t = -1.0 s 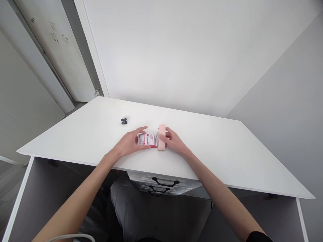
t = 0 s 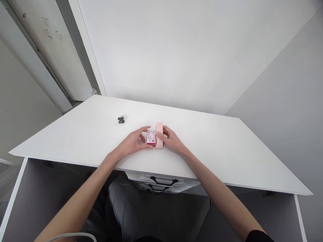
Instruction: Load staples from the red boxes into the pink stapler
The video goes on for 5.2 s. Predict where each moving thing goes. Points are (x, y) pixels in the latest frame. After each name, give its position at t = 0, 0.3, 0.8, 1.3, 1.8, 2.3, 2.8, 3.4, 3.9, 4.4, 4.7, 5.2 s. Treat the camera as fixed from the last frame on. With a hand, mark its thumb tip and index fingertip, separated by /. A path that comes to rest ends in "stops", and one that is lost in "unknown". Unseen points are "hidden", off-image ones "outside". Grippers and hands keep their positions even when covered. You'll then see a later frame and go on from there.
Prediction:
pink stapler: (159, 135) (159, 134) (159, 134) (159, 134) (159, 134) (160, 134) (158, 135) (164, 135) (176, 135) (198, 135) (212, 136) (226, 138)
red and white staple box: (151, 136) (151, 136) (151, 137) (151, 137) (151, 137) (151, 137) (151, 137) (154, 139) (167, 139) (191, 139) (205, 139) (220, 142)
red and white staple box: (151, 143) (151, 143) (151, 144) (151, 144) (151, 144) (151, 144) (151, 144) (156, 144) (167, 143) (188, 142) (202, 141) (216, 143)
red and white staple box: (152, 146) (152, 146) (151, 147) (151, 147) (151, 147) (151, 147) (151, 147) (156, 147) (166, 146) (187, 145) (200, 143) (214, 145)
bunch of black-headed keys: (121, 120) (121, 120) (121, 120) (124, 121) (151, 129) (151, 130) (151, 130) (152, 132) (164, 131) (185, 132) (197, 132) (211, 134)
left hand: (154, 146)/(151, 128) (154, 147)/(151, 129) (150, 144)/(147, 127) (124, 132)/(124, 115) (141, 138)/(149, 120) (140, 137)/(144, 122) (108, 136)/(108, 124) (102, 138)/(103, 127) stops
right hand: (157, 133)/(155, 129) (157, 132)/(156, 129) (157, 132)/(156, 129) (157, 132)/(156, 129) (157, 131)/(156, 128) (158, 131)/(156, 128) (124, 152)/(121, 142) (129, 132)/(141, 125) (142, 132)/(152, 125) (165, 131)/(172, 125) (179, 131)/(184, 126) (193, 132)/(197, 127)

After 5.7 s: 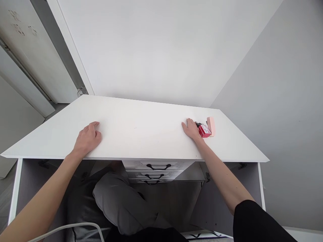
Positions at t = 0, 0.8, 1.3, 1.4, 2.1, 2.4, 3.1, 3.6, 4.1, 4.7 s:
left hand: (99, 132)/(98, 124) (101, 131)/(99, 124) (101, 130)/(99, 124) (101, 130)/(99, 124) (125, 123)/(123, 117) (135, 119)/(134, 113) stops
right hand: (183, 123)/(187, 119) (182, 124)/(183, 120) (182, 124)/(182, 120) (182, 124)/(182, 120) (161, 120)/(164, 114) (159, 119)/(162, 114) (161, 120)/(162, 116) (162, 120)/(161, 117) (162, 120)/(161, 116) (159, 120)/(159, 116)

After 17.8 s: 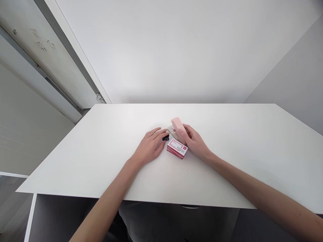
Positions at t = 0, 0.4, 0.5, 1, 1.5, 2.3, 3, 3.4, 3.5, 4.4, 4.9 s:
pink stapler: (180, 130) (180, 130) (180, 131) (180, 130) (180, 130) (181, 131) (181, 131) (180, 131) (180, 131) (181, 132) (174, 138)
red and white staple box: (178, 147) (178, 147) (178, 147) (178, 147) (178, 147) (160, 133) (140, 124) (132, 124) (133, 123) (127, 131) (128, 130)
red and white staple box: (176, 151) (176, 151) (176, 151) (176, 151) (176, 151) (161, 138) (141, 130) (130, 132) stops
red and white staple box: (175, 154) (175, 154) (175, 154) (175, 154) (175, 154) (161, 141) (141, 135) (137, 137) stops
bunch of black-headed keys: (166, 137) (162, 135) (161, 133) (133, 126) (124, 126) stops
left hand: (164, 142)/(170, 134) (159, 137)/(162, 133) (157, 136)/(159, 134) (132, 131)/(131, 128) (169, 144)/(168, 136) (160, 141)/(156, 130) (141, 130)/(137, 125) (134, 129)/(129, 123) (136, 129)/(131, 123) (151, 136)/(151, 125) (168, 143)/(166, 141)
right hand: (179, 129)/(176, 126) (181, 130)/(178, 126) (181, 130)/(178, 126) (182, 130)/(180, 127) (182, 129)/(180, 127) (183, 131)/(180, 128) (183, 131)/(180, 129) (183, 131)/(180, 129) (183, 131)/(180, 129) (180, 136)/(180, 131) (176, 142)/(174, 136)

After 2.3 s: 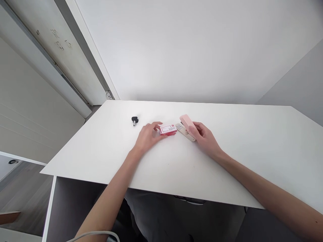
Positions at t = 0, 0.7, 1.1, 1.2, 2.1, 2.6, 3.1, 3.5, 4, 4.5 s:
pink stapler: (188, 127) (188, 127) (188, 127) (188, 127) (188, 128) (181, 134) (182, 135) stops
red and white staple box: (168, 128) (149, 119) (141, 119) (142, 117) (137, 124) stops
red and white staple box: (169, 132) (150, 123) (141, 124) stops
red and white staple box: (169, 135) (151, 126) stops
left hand: (167, 136)/(163, 125) (149, 124)/(145, 119) (143, 123)/(138, 118) (145, 123)/(140, 117) (158, 130)/(159, 120) (175, 138)/(173, 135) (177, 143)/(175, 142) (177, 143)/(179, 141) (177, 143)/(177, 142) (178, 143)/(179, 143)
right hand: (191, 126)/(188, 125) (191, 127)/(188, 125) (190, 127)/(187, 126) (191, 127)/(188, 126) (187, 131)/(187, 128) (183, 137)/(181, 132) (182, 137)/(180, 134) (182, 137)/(180, 133) (181, 139)/(179, 135) (182, 141)/(177, 135)

